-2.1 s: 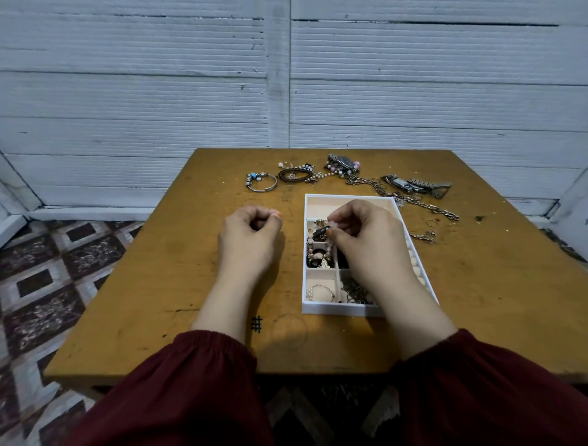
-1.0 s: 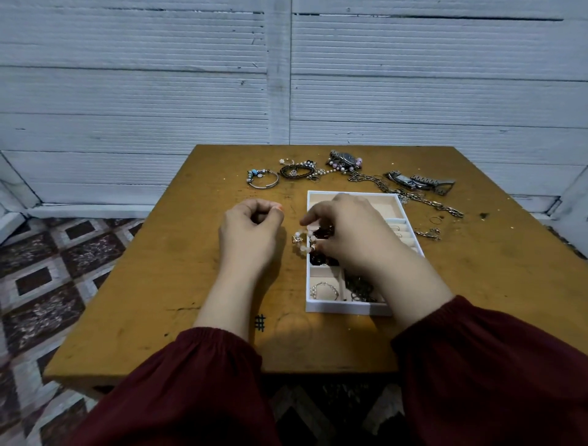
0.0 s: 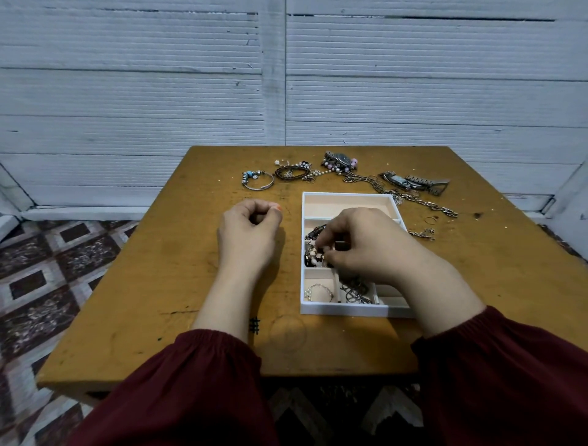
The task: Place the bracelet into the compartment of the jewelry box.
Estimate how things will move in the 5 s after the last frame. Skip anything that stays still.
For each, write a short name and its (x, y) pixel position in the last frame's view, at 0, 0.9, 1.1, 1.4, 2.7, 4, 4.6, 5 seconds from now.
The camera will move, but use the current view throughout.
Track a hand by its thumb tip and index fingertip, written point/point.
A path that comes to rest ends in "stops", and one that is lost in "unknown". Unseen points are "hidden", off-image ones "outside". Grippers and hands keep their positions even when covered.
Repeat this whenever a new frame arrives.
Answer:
silver dangling chain earring: (423, 235) (423, 235) (423, 235) (423, 235) (423, 235) (426, 230) (465, 217) (469, 214)
left hand: (276, 206)/(280, 207) (279, 205)/(282, 208) (281, 205)/(285, 208) (303, 205)/(305, 208) (407, 192)/(414, 192) (409, 189)/(416, 191) (443, 214)/(430, 209) (436, 217)/(435, 212)
right hand: (329, 252)/(314, 247) (323, 245)/(318, 243) (322, 234)/(326, 239) (348, 206)/(349, 215) (432, 225)/(427, 223) (425, 224)/(429, 229) (462, 209)/(470, 213) (469, 206)/(477, 210)

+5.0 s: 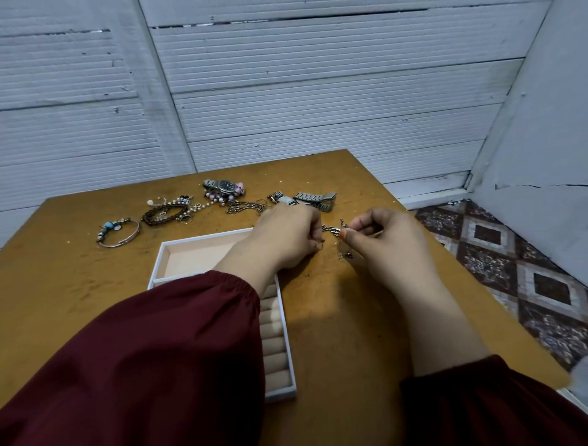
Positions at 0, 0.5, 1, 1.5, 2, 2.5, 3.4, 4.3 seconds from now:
silver dangling chain earring: (343, 239) (341, 219) (218, 225) (36, 279) (48, 339) (103, 354) (125, 339) (178, 381)
thin metal ring: hidden (298, 237) (156, 276) (78, 321) (88, 318) (101, 319) stops
left hand: (320, 242)/(316, 238) (300, 234)/(294, 233) (165, 265)/(160, 263) (94, 308)/(80, 305) (102, 305)/(91, 305) (114, 307)/(100, 304) (116, 306)/(102, 309) (116, 306)/(103, 308)
right hand: (343, 229)/(350, 233) (340, 214)/(344, 215) (221, 220)/(224, 215) (52, 271)/(44, 273) (66, 332)/(58, 338) (117, 347)/(110, 357) (132, 336)/(131, 339) (183, 361)/(188, 370)

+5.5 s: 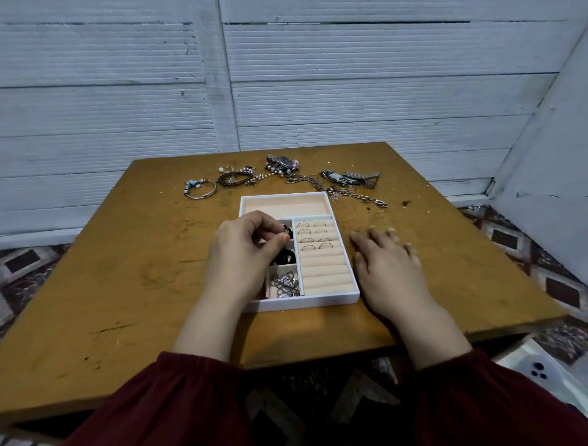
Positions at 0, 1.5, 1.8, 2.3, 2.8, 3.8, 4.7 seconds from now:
thin metal ring: (288, 236) (313, 255) (314, 252) (313, 254) (310, 255) (310, 255) hidden
left hand: (285, 233)/(282, 233) (306, 249)/(312, 249) (310, 242)/(307, 247) (309, 247)/(308, 252) (307, 231)/(310, 238) (319, 175)/(321, 177) (325, 173)/(329, 176)
right hand: (358, 248)/(353, 228) (354, 249)/(355, 223) (356, 249)/(355, 223) (354, 248)/(355, 221) (352, 248)/(355, 222) (350, 188)/(348, 186) (359, 177)/(359, 179)

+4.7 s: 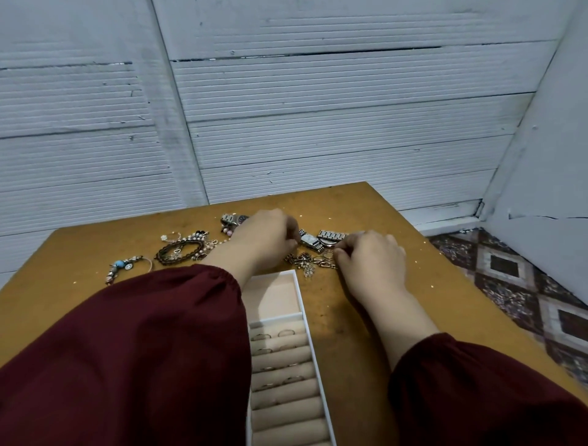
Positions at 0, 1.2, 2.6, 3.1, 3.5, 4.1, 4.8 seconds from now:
thin metal ring: hidden (323, 254) (263, 413) (263, 428) (249, 425) (254, 427) (259, 426)
thin metal ring: hidden (334, 256) (299, 404) (287, 410) (293, 411) (289, 410) (291, 402)
left hand: (294, 239)/(299, 242) (319, 251)/(314, 251) (264, 404)/(251, 409) (262, 419)/(252, 420) (245, 413)/(237, 426) (249, 414)/(242, 423) (260, 415)/(252, 416)
right hand: (338, 242)/(338, 242) (340, 239)/(338, 238) (306, 379)/(306, 377) (295, 389)/(297, 389) (306, 390)/(303, 385) (289, 384)/(312, 396) (304, 374)/(315, 376)

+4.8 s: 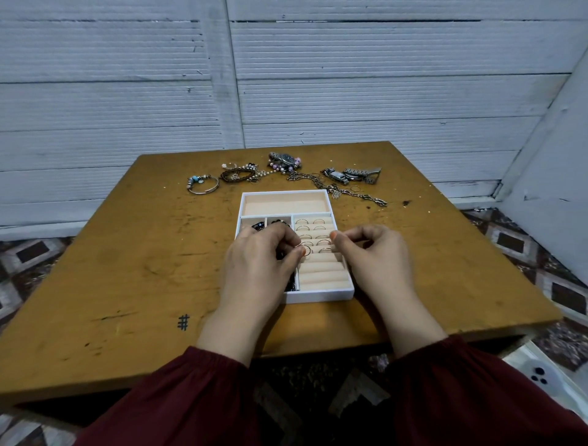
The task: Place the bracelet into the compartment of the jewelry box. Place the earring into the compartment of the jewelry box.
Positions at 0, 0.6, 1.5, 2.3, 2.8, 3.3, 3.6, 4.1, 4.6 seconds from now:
silver bangle with blue beads: (203, 184) (203, 184) (203, 184) (203, 184) (203, 184) (203, 184) (205, 188) (201, 177) (202, 169)
left hand: (306, 245)/(302, 243) (311, 259)/(311, 255) (304, 246)/(310, 246) (213, 198)/(221, 188) (176, 189)/(182, 185) (193, 183)/(181, 188) (188, 178)/(183, 183) (187, 166)/(189, 165) (184, 163)/(188, 156)
right hand: (334, 229)/(338, 241) (364, 219)/(354, 239) (363, 225)/(351, 239) (249, 176)/(247, 173) (237, 176)/(228, 172) (264, 168)/(259, 167) (255, 176)/(261, 174) (254, 180)/(259, 176) (263, 176)/(262, 174)

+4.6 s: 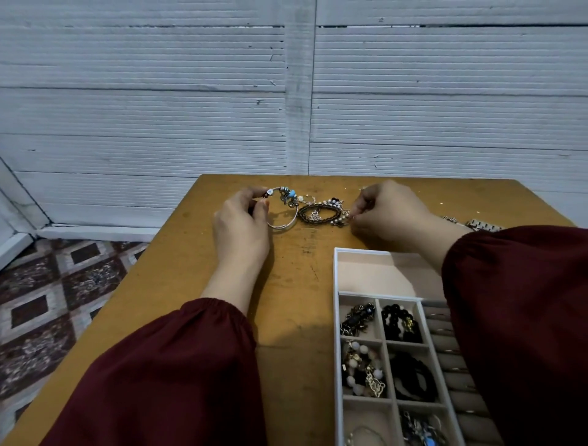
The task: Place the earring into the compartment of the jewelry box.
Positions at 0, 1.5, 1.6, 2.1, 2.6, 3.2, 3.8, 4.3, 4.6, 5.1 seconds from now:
silver bangle with blue beads: (281, 208) (441, 276) (441, 275) (446, 280) (448, 281) (450, 283) (456, 285) (448, 289) stops
thin gold ring: (350, 218) (512, 304) (511, 304) (509, 304) (509, 304) (507, 304) (510, 302) (535, 306) (560, 344) (565, 435)
left hand: (259, 198)/(266, 188) (422, 249)/(427, 246) (426, 250)/(428, 248) (411, 262)/(420, 263) (414, 271)/(422, 270) (426, 262)/(436, 266) (436, 269)/(439, 265) (369, 284)/(390, 267) (330, 324)/(342, 300) (308, 377)/(304, 325)
right hand: (355, 221)/(355, 218) (519, 303)/(527, 306) (517, 303)/(525, 305) (522, 301)/(521, 300) (521, 299)/(520, 298) (519, 302)/(521, 303) (518, 302)/(521, 301) (542, 304)/(548, 309) (562, 344)/(571, 346) (583, 439)/(569, 407)

